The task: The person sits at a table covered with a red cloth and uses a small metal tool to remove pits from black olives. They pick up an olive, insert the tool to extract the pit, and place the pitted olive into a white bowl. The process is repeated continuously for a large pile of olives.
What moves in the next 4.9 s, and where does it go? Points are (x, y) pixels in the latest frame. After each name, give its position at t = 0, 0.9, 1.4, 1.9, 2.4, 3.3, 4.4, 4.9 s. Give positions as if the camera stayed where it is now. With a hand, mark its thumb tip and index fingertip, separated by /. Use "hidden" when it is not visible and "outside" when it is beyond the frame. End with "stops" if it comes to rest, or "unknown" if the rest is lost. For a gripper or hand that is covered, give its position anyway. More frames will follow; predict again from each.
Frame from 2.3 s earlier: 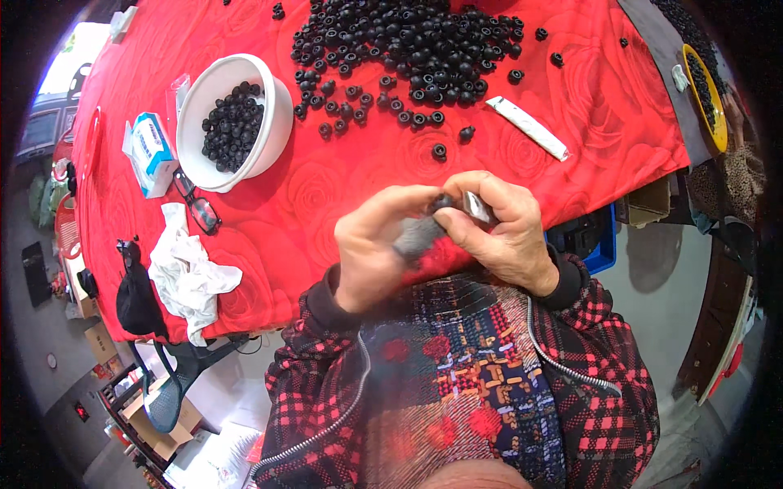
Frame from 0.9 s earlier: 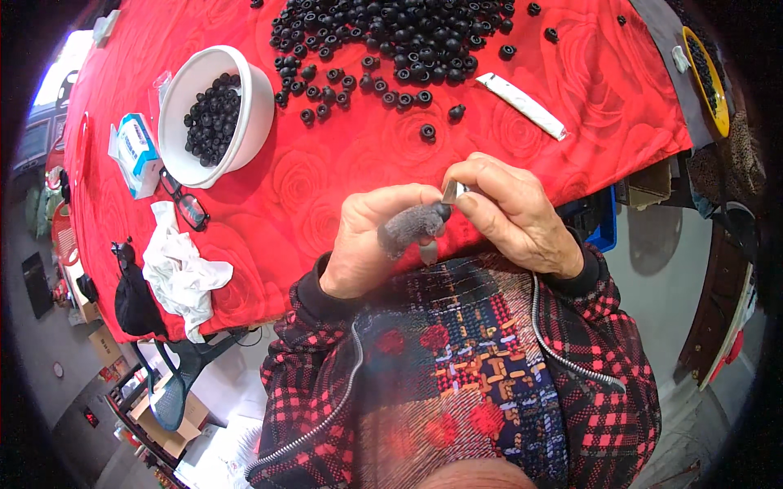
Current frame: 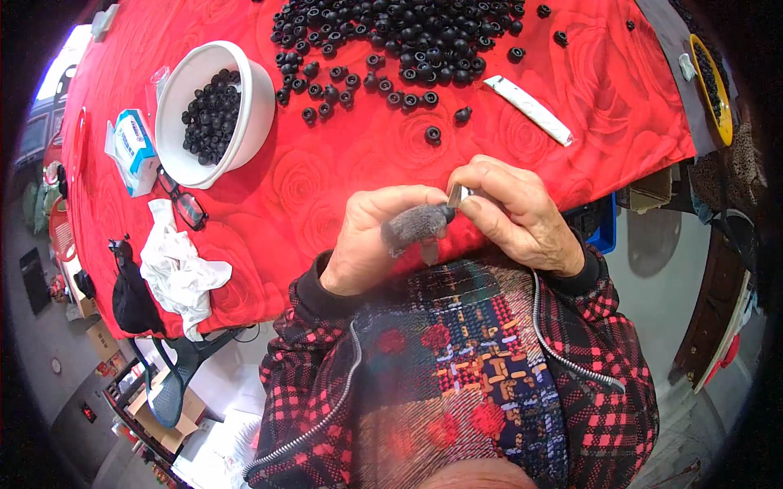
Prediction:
small metal blade tool: hidden (453, 257) (465, 220) (479, 269) (493, 278) (530, 230) (510, 276) (511, 277)
black olive: (447, 213) (420, 184) (440, 206) (444, 226) (414, 205) hidden hidden hidden
black olive: (433, 134) (433, 134) (433, 134) (433, 134) (433, 134) hidden (464, 249) (462, 249)
left hand: (424, 215)/(446, 201) (406, 190)/(431, 191) (417, 203)/(443, 194) (421, 220)/(449, 212) (385, 204)/(399, 188) (444, 136)/(429, 122) (449, 245)/(463, 238) (451, 272)/(466, 249)

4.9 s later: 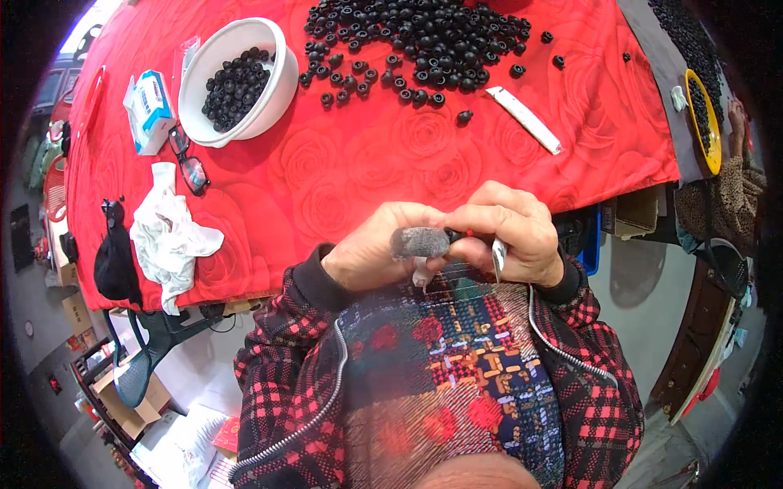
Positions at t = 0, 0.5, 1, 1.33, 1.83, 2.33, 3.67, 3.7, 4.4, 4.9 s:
small metal blade tool: (499, 256) (507, 276) (478, 219) (470, 209) (469, 211) (461, 209) (493, 257) (490, 259) (460, 196) (459, 195)
black olive: (453, 235) (453, 234) (449, 228) (452, 227) (453, 227) (450, 225) (444, 212) stops
left hand: (441, 255)/(456, 235) (440, 236)/(459, 229) (443, 236)/(457, 223) (443, 233)/(460, 219) (440, 229)/(459, 216) (432, 221)/(452, 208) (430, 220)/(449, 209) (430, 218)/(449, 204) (426, 215)/(445, 202) (427, 211)/(447, 200)
right hand: (448, 257)/(450, 217) (454, 252)/(467, 232) (485, 221)/(479, 204) (477, 215)/(476, 199) (475, 217)/(473, 203) (464, 218)/(463, 207) (448, 223)/(454, 202) (450, 224)/(455, 204) (469, 202)/(462, 191) (466, 204)/(462, 190)

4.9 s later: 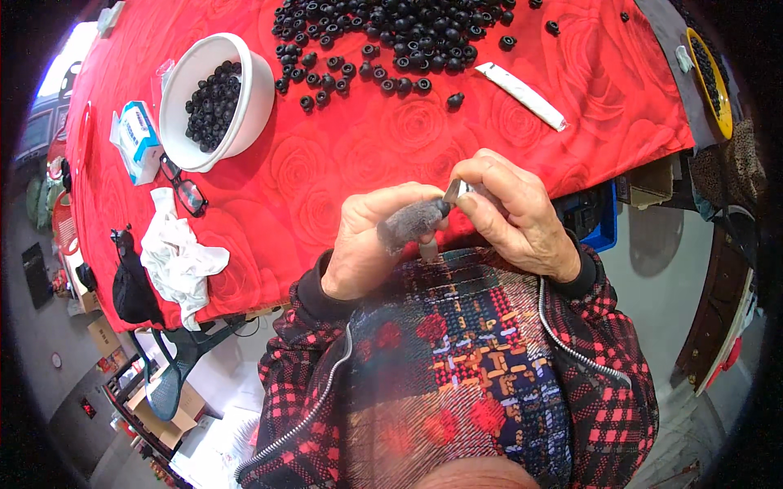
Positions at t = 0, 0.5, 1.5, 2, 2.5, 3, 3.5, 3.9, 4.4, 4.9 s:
small metal blade tool: (456, 191) (457, 193) (438, 222) (470, 225) (508, 198) (520, 203) (505, 197) (494, 228) (500, 226) (497, 235)
black olive: (442, 208) (443, 208) (420, 172) (431, 194) hidden hidden hidden hidden hidden hidden
black olive: (455, 100) (455, 100) (455, 100) (455, 100) (455, 100) (448, 125) (439, 156) (449, 240) (448, 228) (425, 204)
left hand: (423, 212)/(444, 196) (422, 214)/(443, 200) (409, 173)/(431, 180) (418, 194)/(435, 198) (195, 149)/(182, 120) (450, 102)/(446, 88) (406, 143)/(437, 142) (445, 232)/(452, 236) (428, 218)/(449, 218) (420, 211)/(437, 191)
right hand: (465, 200)/(459, 185) (465, 202)/(460, 190) (443, 235)/(438, 215) (438, 214)/(431, 179) (476, 171)/(476, 162) (498, 175)/(506, 163) (462, 177)/(471, 150) (456, 243)/(444, 224) (450, 233)/(438, 209) (454, 218)/(452, 192)

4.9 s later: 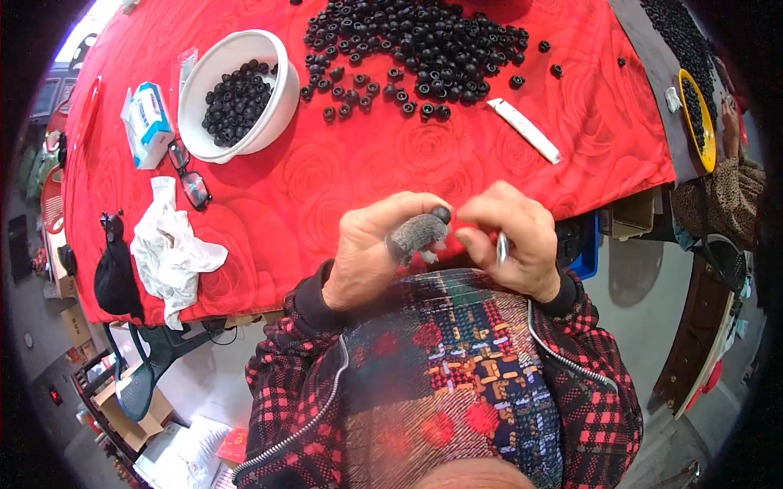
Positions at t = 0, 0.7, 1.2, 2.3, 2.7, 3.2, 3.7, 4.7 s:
small metal blade tool: (502, 248) (460, 203) (458, 208) (471, 189) (459, 198) (456, 198) (475, 197) (504, 258)
black olive: (440, 215) (442, 217) (445, 219) (436, 196) (440, 211) (440, 207) (442, 198) (457, 230)
left hand: (433, 223)/(448, 206) (430, 235)/(448, 208) (429, 234)/(451, 211) (420, 204)/(435, 191) (424, 219)/(438, 201) (424, 219)/(438, 197) (432, 213)/(432, 183) (441, 230)/(459, 229)
right hand: (462, 231)/(465, 207) (465, 213)/(461, 195) (464, 218)/(463, 202) (474, 197)/(466, 189) (466, 205)/(459, 196) (461, 203)/(455, 194) (444, 212)/(446, 192) (455, 245)/(457, 214)

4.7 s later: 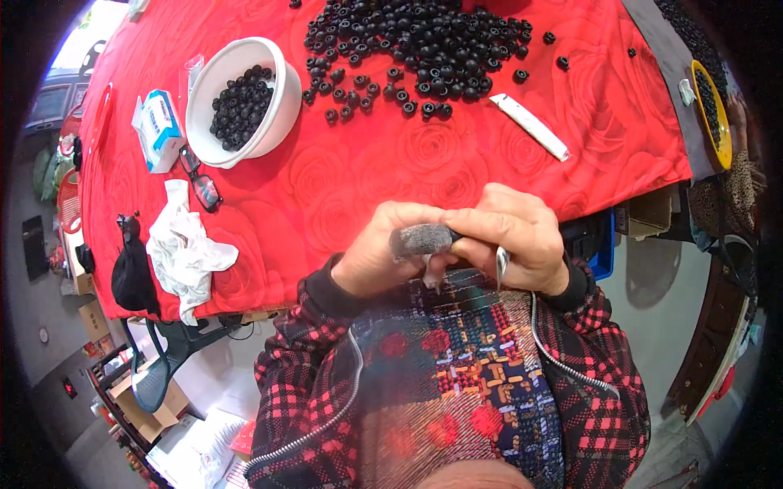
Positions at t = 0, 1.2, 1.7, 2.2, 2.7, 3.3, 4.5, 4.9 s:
small metal blade tool: (502, 262) (452, 199) (452, 203) (450, 228) (480, 241) (491, 218) (499, 256) (504, 277)
black olive: (453, 233) (441, 216) (444, 220) (434, 205) (377, 177) hidden hidden hidden
black olive: (346, 112) (346, 112) (346, 112) (346, 112) (346, 112) hidden (448, 229) (455, 233)
left hand: (439, 233)/(460, 232) (417, 218)/(442, 204) (420, 218)/(443, 207) (417, 210)/(437, 201) (340, 177)/(366, 169) (351, 125)/(347, 111) (427, 232)/(448, 222) (433, 237)/(455, 221)
right hand: (453, 248)/(452, 218) (461, 201)/(454, 195) (460, 205)/(455, 201) (461, 233)/(458, 226) (448, 213)/(453, 196) (467, 197)/(472, 191) (445, 240)/(444, 213) (448, 249)/(456, 221)

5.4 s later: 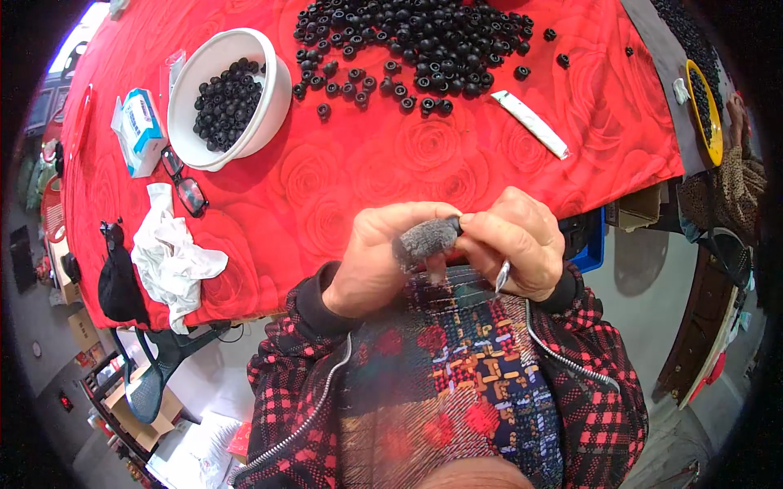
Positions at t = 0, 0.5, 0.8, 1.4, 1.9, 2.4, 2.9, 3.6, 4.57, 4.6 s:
small metal blade tool: (503, 275) (495, 222) (475, 211) (469, 212) (463, 262) (496, 244) (502, 242) (507, 230) (505, 244) (504, 245)
black olive: (454, 226) (449, 222) (451, 227) (452, 228) (417, 197) (449, 215) (293, 143) hidden hidden hidden
black olive: (324, 111) (324, 111) (324, 111) (324, 111) (324, 111) (324, 111) (324, 111) hidden (455, 226) (454, 227)
left hand: (438, 232)/(457, 213) (438, 229)/(456, 214) (440, 237)/(458, 213) (439, 236)/(459, 217) (403, 200)/(432, 193) (431, 216)/(450, 208) (268, 156)/(272, 129) (336, 113)/(324, 104) (449, 245)/(456, 237) (450, 244)/(457, 234)
right hand: (457, 241)/(469, 223) (493, 233)/(480, 207) (477, 219)/(476, 201) (473, 221)/(472, 208) (473, 253)/(470, 249) (452, 229)/(451, 198) (462, 214)/(470, 204) (469, 202)/(474, 196) (457, 244)/(454, 212) (457, 244)/(454, 213)

